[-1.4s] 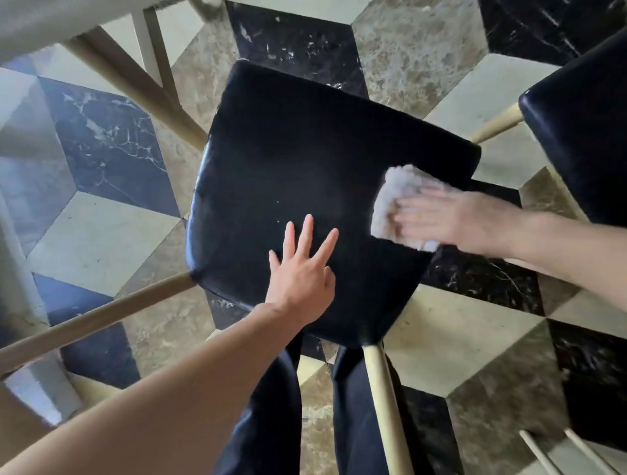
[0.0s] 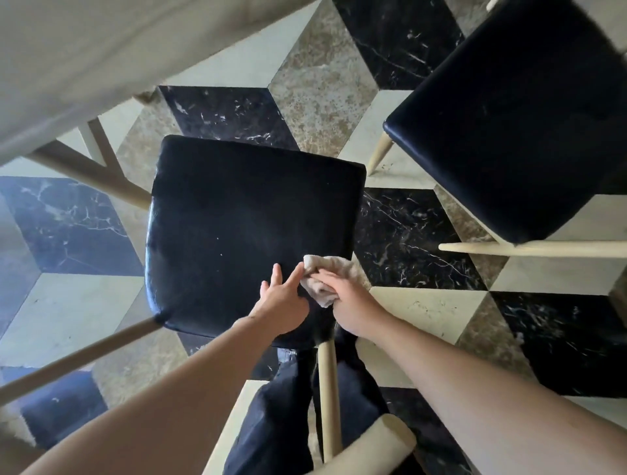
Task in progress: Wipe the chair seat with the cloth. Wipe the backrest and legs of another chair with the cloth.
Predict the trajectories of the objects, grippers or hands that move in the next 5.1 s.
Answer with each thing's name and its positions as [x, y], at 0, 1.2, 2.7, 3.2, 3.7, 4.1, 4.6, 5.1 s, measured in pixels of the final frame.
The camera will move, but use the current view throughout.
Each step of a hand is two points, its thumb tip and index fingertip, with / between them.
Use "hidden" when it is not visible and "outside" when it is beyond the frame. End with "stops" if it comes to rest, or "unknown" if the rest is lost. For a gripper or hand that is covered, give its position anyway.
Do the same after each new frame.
white cleaning cloth: [328, 277] hidden outside outside outside outside outside outside
left hand: [295, 301]/[301, 261] outside outside outside outside outside outside outside

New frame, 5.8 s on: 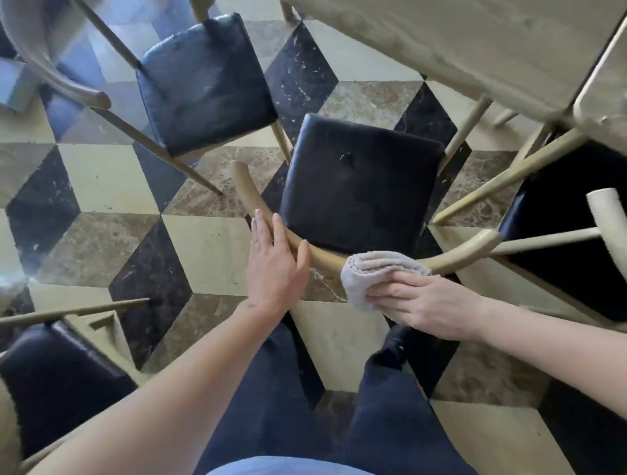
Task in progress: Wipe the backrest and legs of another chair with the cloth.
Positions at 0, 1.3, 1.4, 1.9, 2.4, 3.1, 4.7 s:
white cleaning cloth: [377, 277] [331, 224] [300, 210] [266, 209] [269, 218] [273, 223] [408, 257]
left hand: [302, 239]/[273, 214] [258, 181]/[246, 164] [249, 167]/[242, 154] [255, 163]/[252, 154] [260, 183]/[263, 167] [267, 180]/[267, 170] [465, 242]/[439, 215]
right hand: [398, 301]/[373, 290] [342, 220]/[337, 225] [309, 209]/[304, 212] [270, 219]/[256, 210] [284, 233]/[268, 225] [288, 239]/[267, 216] [419, 266]/[403, 254]

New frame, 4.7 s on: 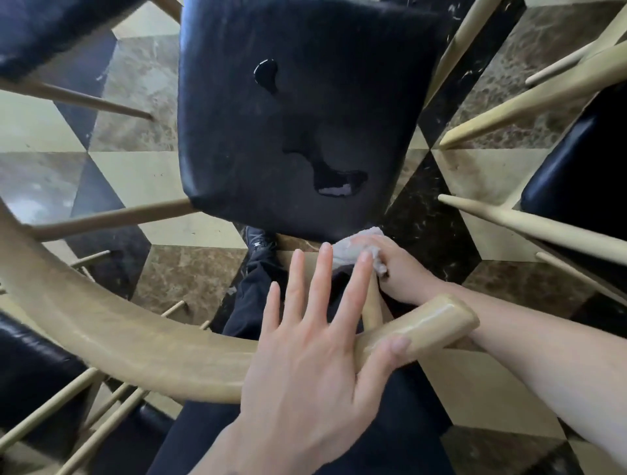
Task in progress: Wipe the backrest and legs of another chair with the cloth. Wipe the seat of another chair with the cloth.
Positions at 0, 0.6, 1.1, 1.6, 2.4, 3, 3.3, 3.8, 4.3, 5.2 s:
white cleaning cloth: [359, 252] [364, 281] [365, 264] [365, 250] [310, 20] [256, 185] outside [213, 170] [200, 6] [191, 120]
left hand: [401, 336]/[369, 251] [376, 310]/[361, 245] [376, 310]/[362, 251] [379, 316]/[367, 255] [202, 123]/[198, 83] [189, 140]/[195, 92] [175, 110]/[187, 85] [136, 34]/[183, 66] [110, 5]/[166, 54] [110, 19]/[170, 71]
right hand: [373, 268]/[352, 247] [362, 319]/[358, 311] unknown

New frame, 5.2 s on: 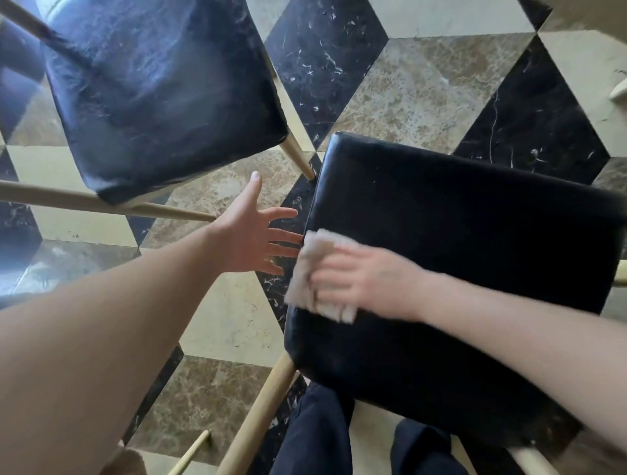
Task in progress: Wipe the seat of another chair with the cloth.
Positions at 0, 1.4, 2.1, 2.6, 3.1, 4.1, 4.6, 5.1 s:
white cleaning cloth: [323, 275] [520, 232] [523, 416] [601, 210] [565, 387] [424, 185] [572, 265] [408, 423]
left hand: [258, 173]/[299, 217] [392, 265]/[401, 226] [433, 276]/[436, 235] [450, 278]/[437, 235] [443, 282]/[430, 239] [434, 291]/[426, 245] [422, 291]/[434, 241] [398, 299]/[431, 244]
right hand: [339, 289]/[322, 287] [553, 254]/[510, 245] [552, 453]/[522, 442] outside/[593, 208] [578, 428]/[559, 380] [429, 214]/[403, 198] [592, 310]/[551, 270] [435, 461]/[422, 455]

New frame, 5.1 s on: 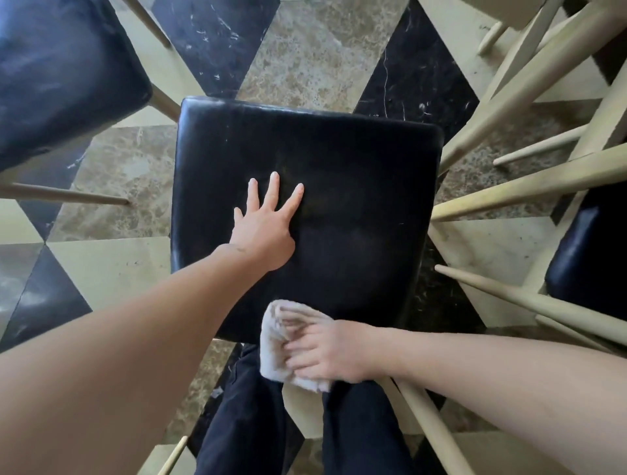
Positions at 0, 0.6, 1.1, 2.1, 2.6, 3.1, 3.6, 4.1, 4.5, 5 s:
white cleaning cloth: [294, 344] [426, 227] [319, 312] [426, 274] [430, 267] [271, 118] [305, 292] [331, 130] [214, 191] [220, 266]
left hand: [273, 236]/[298, 184] [279, 243]/[302, 188] [272, 240]/[300, 188] [328, 270]/[299, 190] [283, 249]/[293, 205] [202, 228]/[221, 182] [200, 237]/[216, 192] [200, 228]/[211, 198] [175, 177]/[190, 184] [209, 242]/[234, 234]
right hand: [312, 368]/[308, 368] [447, 234]/[425, 230] [336, 327]/[319, 322] [435, 301]/[420, 273] [465, 265]/[429, 263] [271, 144]/[264, 142] [323, 307]/[322, 312] [315, 154]/[317, 131] [216, 219]/[199, 207] [231, 287]/[204, 268]

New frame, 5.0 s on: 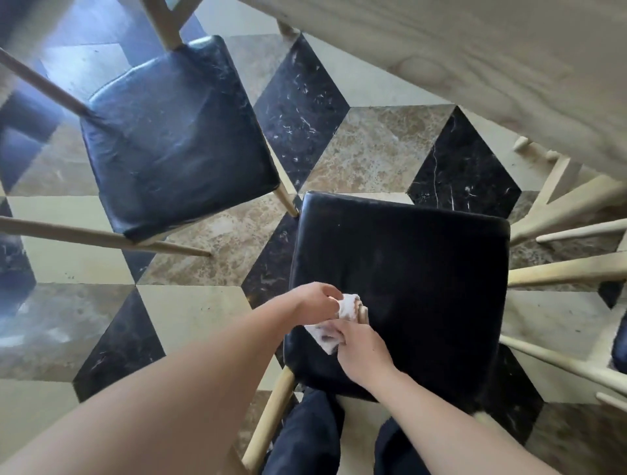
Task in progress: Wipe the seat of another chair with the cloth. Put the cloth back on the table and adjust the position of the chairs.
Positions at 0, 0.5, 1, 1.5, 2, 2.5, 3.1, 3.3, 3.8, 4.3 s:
white cleaning cloth: [338, 321] [355, 291] [344, 205] outside outside outside outside outside outside hidden
left hand: [332, 302]/[345, 296] [358, 279]/[359, 286] [345, 178]/[358, 177] outside outside outside outside outside unknown
right hand: [345, 340]/[320, 322] [356, 338]/[342, 286] [388, 167]/[376, 164] outside outside outside outside outside unknown

